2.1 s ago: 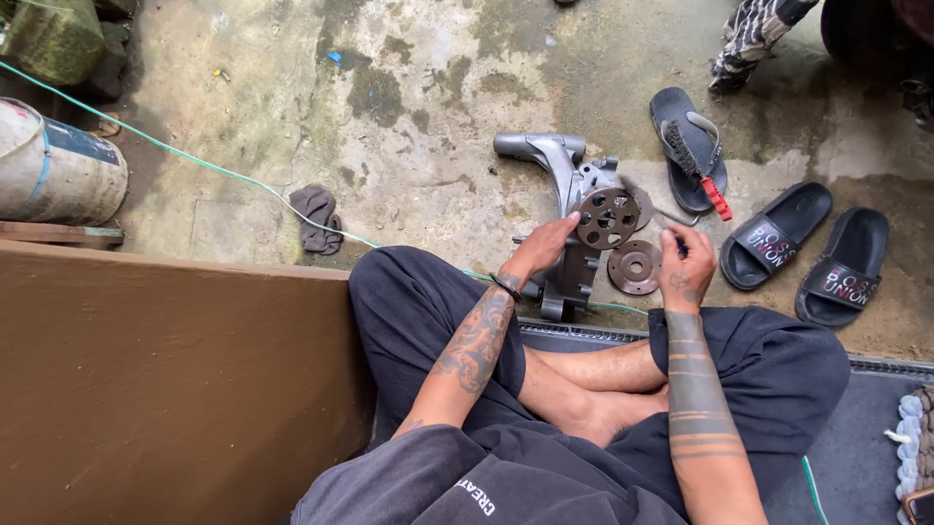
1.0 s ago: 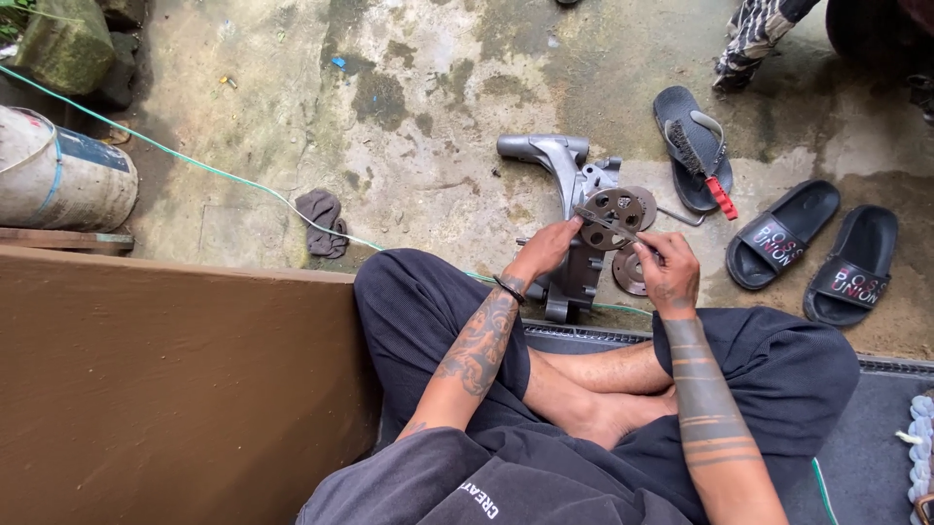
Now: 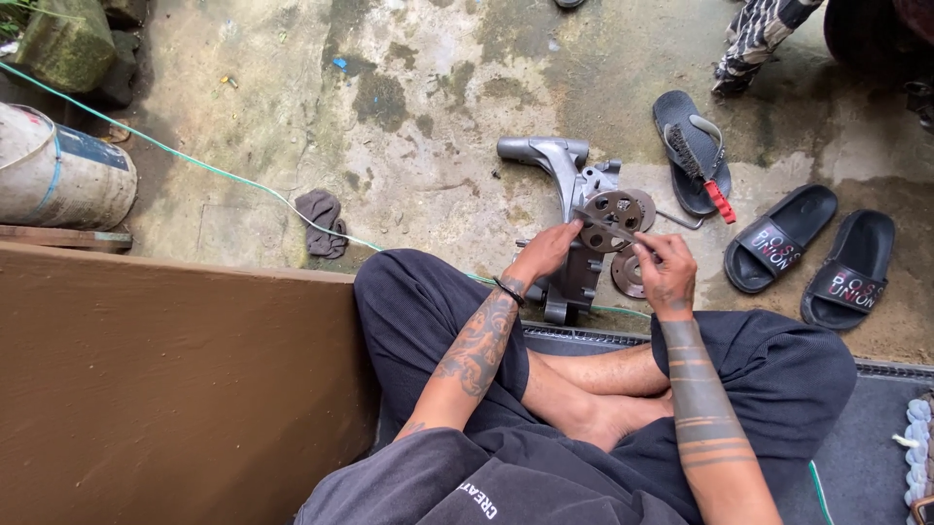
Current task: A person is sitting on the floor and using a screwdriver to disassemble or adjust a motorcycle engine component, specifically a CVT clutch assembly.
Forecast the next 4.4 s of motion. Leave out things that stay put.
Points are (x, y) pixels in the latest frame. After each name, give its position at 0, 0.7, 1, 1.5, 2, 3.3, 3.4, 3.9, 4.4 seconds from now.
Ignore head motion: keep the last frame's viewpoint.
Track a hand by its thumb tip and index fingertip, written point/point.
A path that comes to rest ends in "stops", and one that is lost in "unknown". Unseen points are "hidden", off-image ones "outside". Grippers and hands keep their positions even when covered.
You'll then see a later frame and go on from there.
screwdriver-like metal tool with dark handle: (616, 230) (624, 236) (624, 236) (619, 233) (616, 233) (627, 235) (648, 218) stops
right hand: (636, 244)/(637, 235) (639, 245)/(638, 236) (637, 245)/(638, 235) (636, 244)/(638, 235) (634, 247)/(637, 237) (648, 242)/(649, 235) (661, 237)/(663, 230) stops

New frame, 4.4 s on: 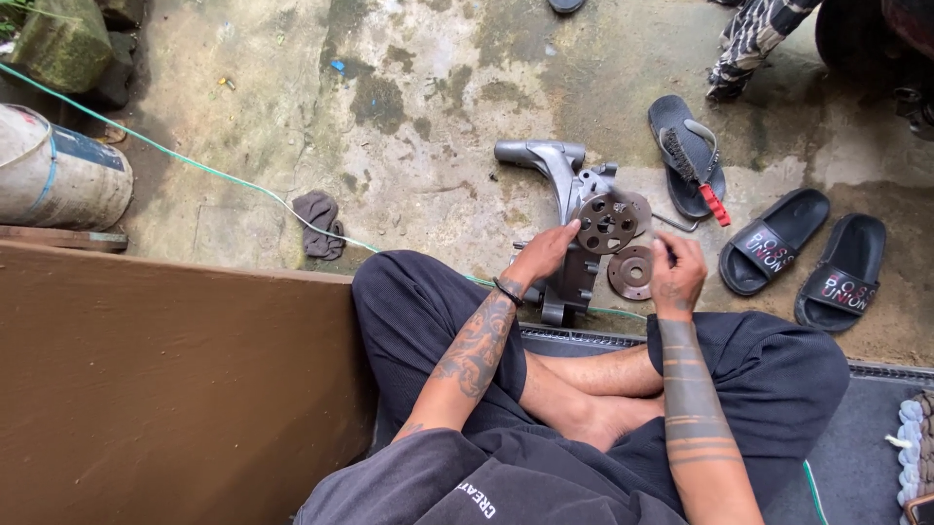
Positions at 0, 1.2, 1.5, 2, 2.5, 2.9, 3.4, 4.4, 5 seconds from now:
screwdriver-like metal tool with dark handle: (645, 225) (612, 239) (622, 242) (625, 241) (619, 243) (626, 239) (619, 240) (621, 241) (627, 233)
right hand: (657, 242)/(657, 234) (630, 253)/(632, 245) (638, 251)/(638, 244) (639, 252)/(640, 245) (636, 251)/(638, 243) (643, 249)/(643, 242) (636, 254)/(634, 245) (638, 250)/(635, 245) (645, 248)/(646, 242)

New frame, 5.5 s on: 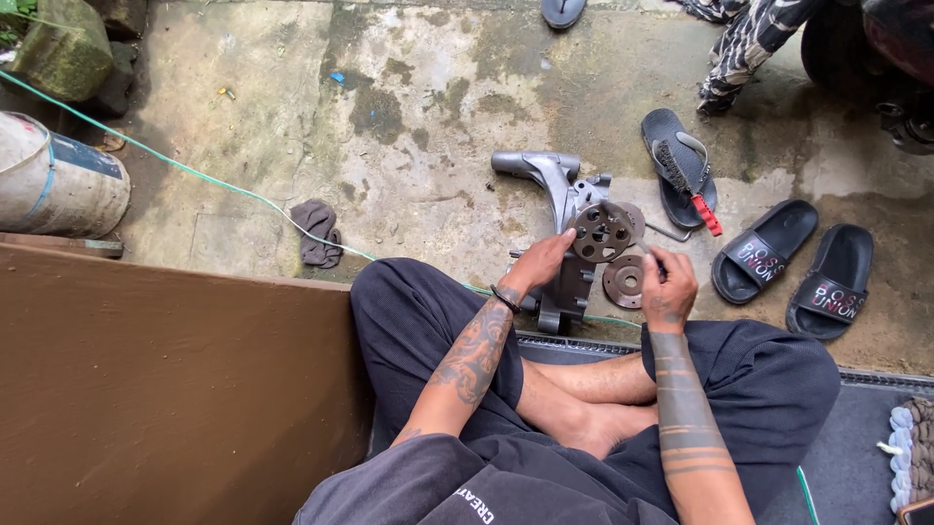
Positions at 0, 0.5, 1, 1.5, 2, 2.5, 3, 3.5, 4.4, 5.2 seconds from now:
screwdriver-like metal tool with dark handle: (632, 239) (640, 241) (630, 242) (619, 244) (619, 247) (618, 247) (616, 246) (614, 246) (641, 238) (644, 238)
right hand: (648, 256)/(649, 249) (647, 255)/(650, 247) (646, 257)/(646, 250) (636, 258)/(638, 251) (636, 260)/(636, 251) (636, 261)/(635, 255) (632, 261)/(633, 254) (630, 261)/(631, 254) (652, 254)/(652, 246) (654, 254)/(656, 245)

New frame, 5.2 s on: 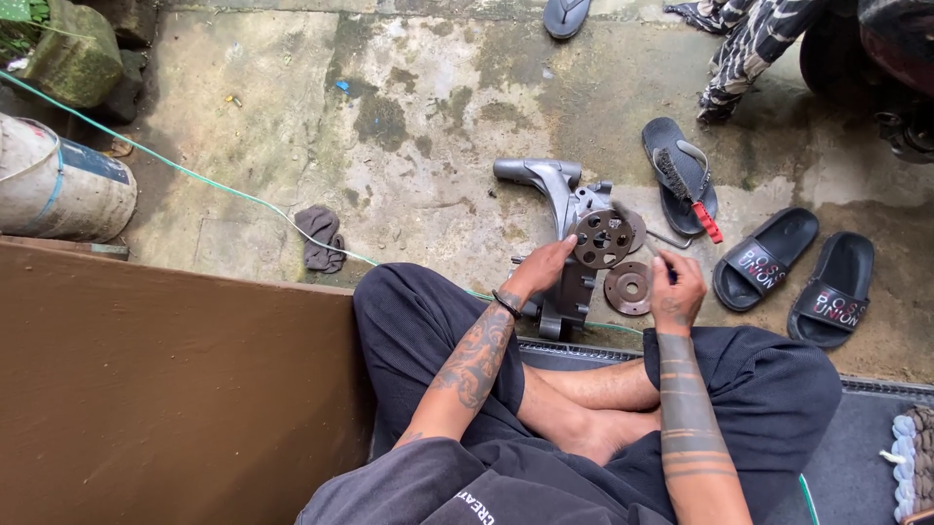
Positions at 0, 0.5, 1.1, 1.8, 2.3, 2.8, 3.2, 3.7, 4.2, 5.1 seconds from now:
screwdriver-like metal tool with dark handle: (645, 244) (639, 245) (644, 241) (637, 245) stops
right hand: (656, 259)/(657, 251) (650, 259)/(650, 251) (655, 258)/(658, 251) (648, 259)/(649, 253) (646, 261)/(648, 255) (646, 263)/(647, 256) (639, 265)/(639, 256) (640, 263)/(640, 257) (638, 265)/(637, 259) (647, 262)/(646, 256)

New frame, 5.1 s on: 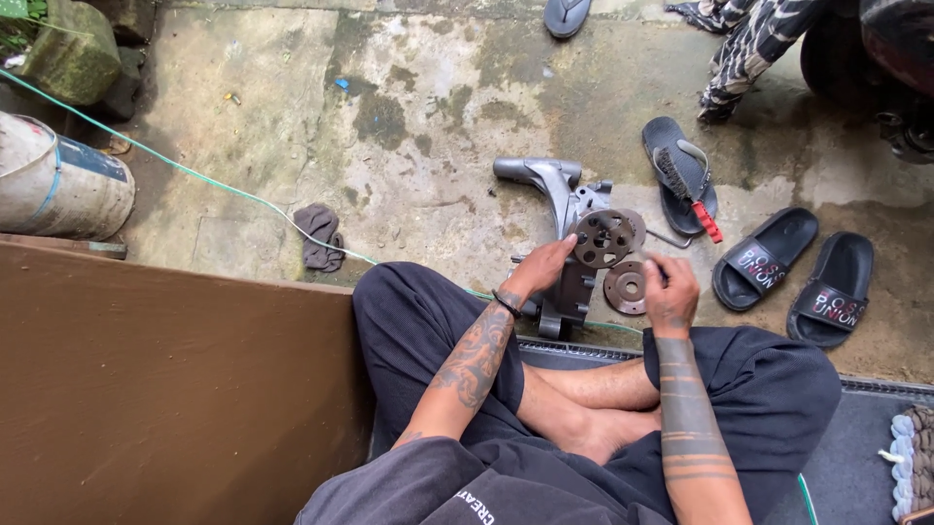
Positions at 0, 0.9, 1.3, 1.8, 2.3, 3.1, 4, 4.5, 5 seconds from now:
screwdriver-like metal tool with dark handle: (632, 248) (624, 250) (646, 243) (638, 247) (635, 249) (635, 252) (625, 259) (643, 264) (641, 260)

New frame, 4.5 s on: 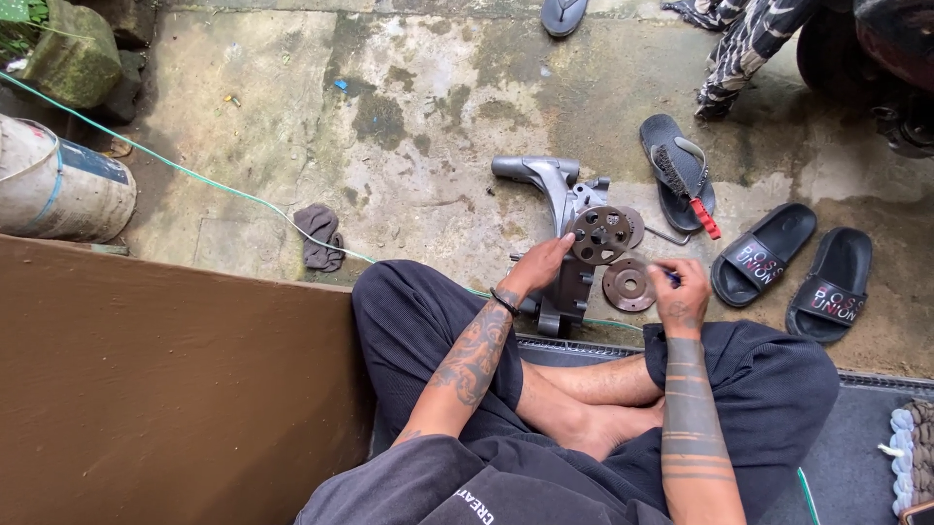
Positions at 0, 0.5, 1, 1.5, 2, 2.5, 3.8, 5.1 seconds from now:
left hand: (572, 234)/(570, 255) (570, 234)/(568, 254) (569, 236)/(571, 249) (571, 238)/(573, 243) (574, 237)/(569, 257) (564, 238)/(565, 239) (440, 257)/(495, 258) (595, 341)/(695, 352)

